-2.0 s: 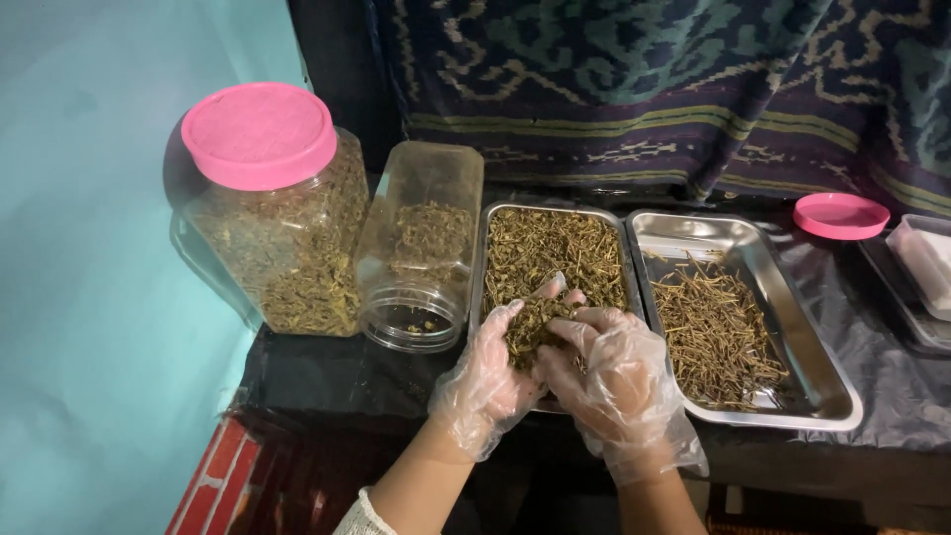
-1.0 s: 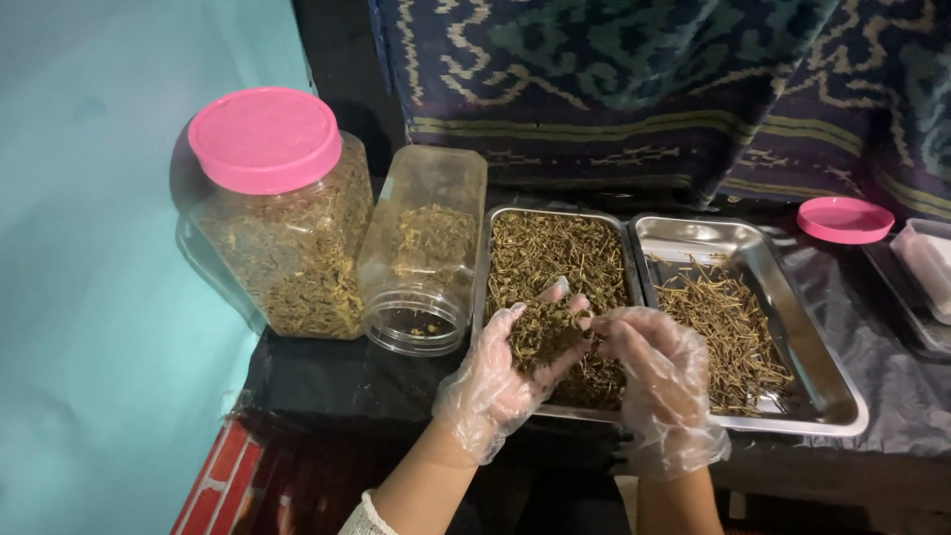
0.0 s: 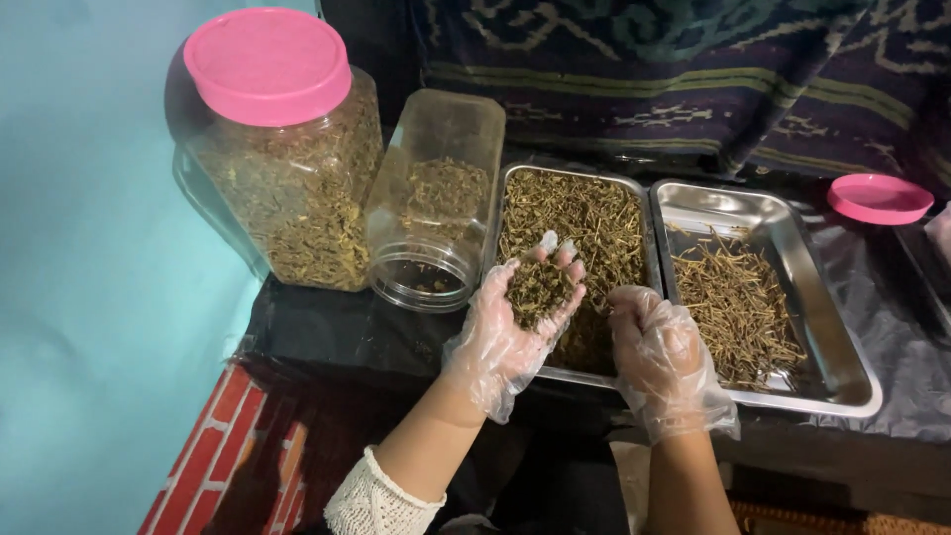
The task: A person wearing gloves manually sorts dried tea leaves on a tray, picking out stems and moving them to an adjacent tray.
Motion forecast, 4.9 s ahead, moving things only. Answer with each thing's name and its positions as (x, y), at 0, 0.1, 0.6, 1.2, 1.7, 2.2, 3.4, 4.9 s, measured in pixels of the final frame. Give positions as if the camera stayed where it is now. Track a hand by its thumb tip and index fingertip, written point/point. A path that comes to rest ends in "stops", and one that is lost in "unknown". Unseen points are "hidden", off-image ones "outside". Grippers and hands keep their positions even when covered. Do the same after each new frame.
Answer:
left hand: (516, 260)/(542, 251) (518, 259)/(543, 252) (523, 261)/(542, 260) (528, 260)/(545, 262) (533, 259)/(548, 260) (528, 258)/(551, 254) (532, 260)/(563, 252) (528, 264)/(568, 250)
right hand: (619, 310)/(609, 303) (623, 304)/(613, 298) (626, 311)/(608, 307) (630, 311)/(611, 308) (628, 316)/(607, 312) (627, 317)/(610, 305) (576, 322)/(587, 288) (565, 306)/(556, 310)

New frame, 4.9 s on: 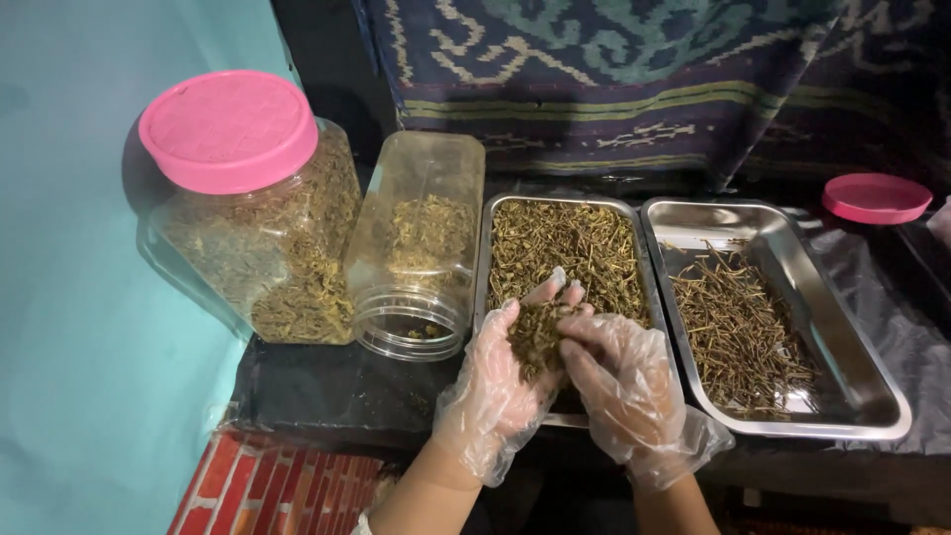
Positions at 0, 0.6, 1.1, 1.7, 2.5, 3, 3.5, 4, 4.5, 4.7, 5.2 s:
right hand: (559, 346)/(550, 351) (591, 335)/(585, 323) (582, 367)/(571, 360) (561, 370)/(563, 359) (532, 340)/(519, 320) (544, 323)/(534, 333) (561, 322)/(551, 322) (581, 359)/(548, 335) (565, 349)/(556, 354) (631, 339)/(620, 325) (718, 331)/(751, 310)

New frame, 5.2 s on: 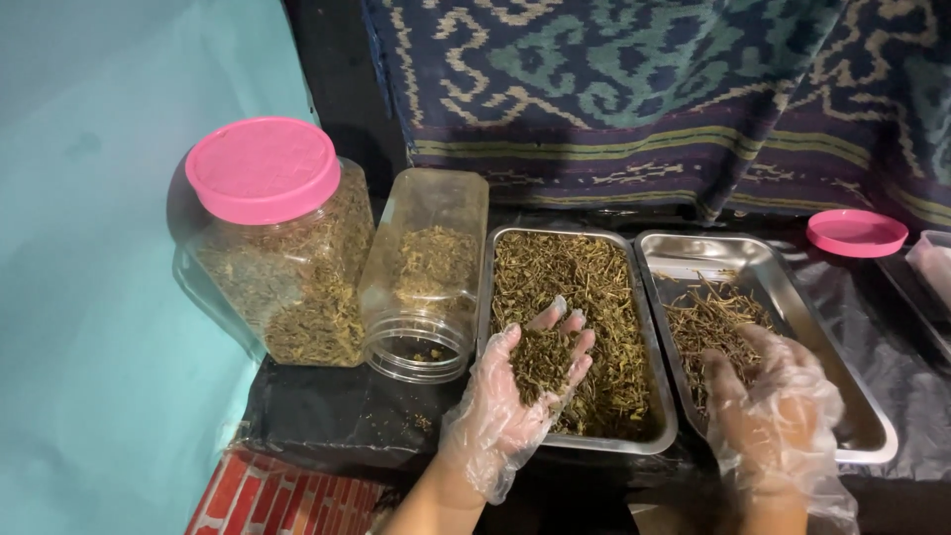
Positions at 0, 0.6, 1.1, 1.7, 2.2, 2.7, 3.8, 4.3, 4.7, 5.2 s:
right hand: (707, 353)/(737, 333) (570, 370)/(566, 344) (556, 379)/(555, 346) (563, 351)/(557, 335) (553, 365)/(546, 344) (538, 361)/(530, 348) (681, 355)/(667, 358) (657, 359)/(645, 357) (706, 343)/(698, 351) (543, 392)/(540, 366)

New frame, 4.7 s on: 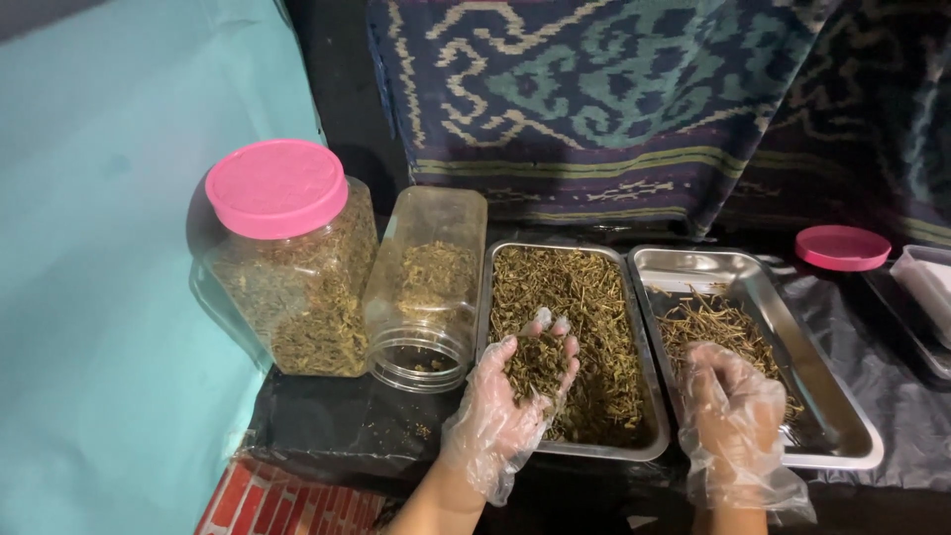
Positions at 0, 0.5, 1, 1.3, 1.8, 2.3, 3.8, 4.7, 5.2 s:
left hand: (518, 337)/(538, 328) (513, 340)/(542, 326) (513, 345)/(549, 328) (513, 342)/(547, 326) (516, 339)/(547, 325) (518, 339)/(543, 331) (521, 339)/(565, 325) stops
right hand: (694, 353)/(687, 361) (538, 400)/(536, 375) (522, 386)/(527, 373) (551, 369)/(538, 362) (737, 369)/(722, 334) (552, 402)/(545, 380) (568, 367)/(567, 347) (574, 367)/(568, 355) (694, 360)/(719, 336)

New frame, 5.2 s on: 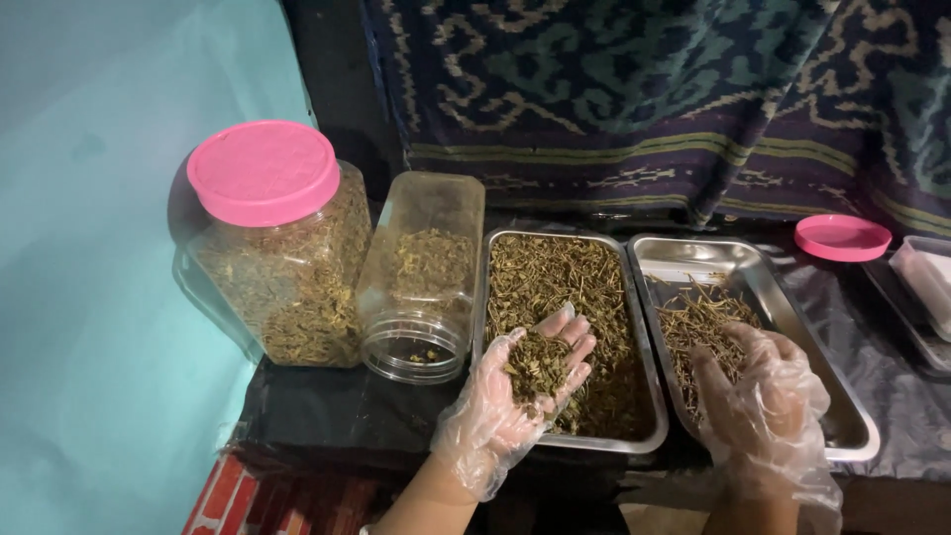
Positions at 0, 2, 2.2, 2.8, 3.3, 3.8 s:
right hand: (697, 351)/(723, 327) (618, 354)/(613, 338) (565, 359)/(561, 337) (568, 358)/(552, 340) (581, 361)/(570, 344) (565, 363)/(545, 338)

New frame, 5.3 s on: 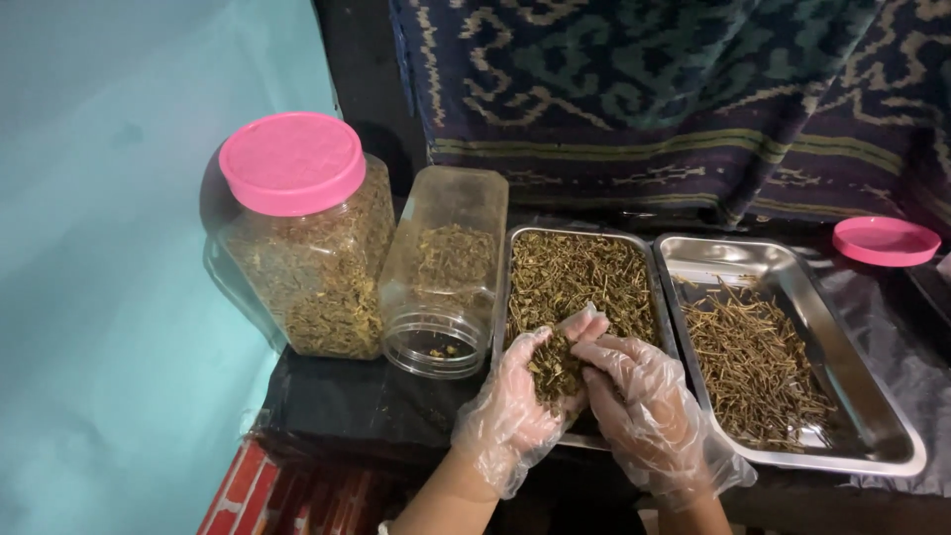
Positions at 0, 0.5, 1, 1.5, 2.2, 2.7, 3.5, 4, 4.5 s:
left hand: (547, 327)/(589, 314) (544, 331)/(586, 316) (545, 324)/(585, 315) (547, 326)/(586, 314) (548, 326)/(587, 314) (544, 326)/(589, 314) (544, 324)/(581, 310) (538, 325)/(576, 306) (544, 329)/(566, 302)
right hand: (594, 369)/(576, 349) (543, 389)/(549, 367) (619, 356)/(609, 349) (711, 351)/(723, 345) (572, 363)/(562, 350) (645, 350)/(636, 340) (566, 422)/(580, 378) (602, 410)/(594, 397) (538, 385)/(540, 338)

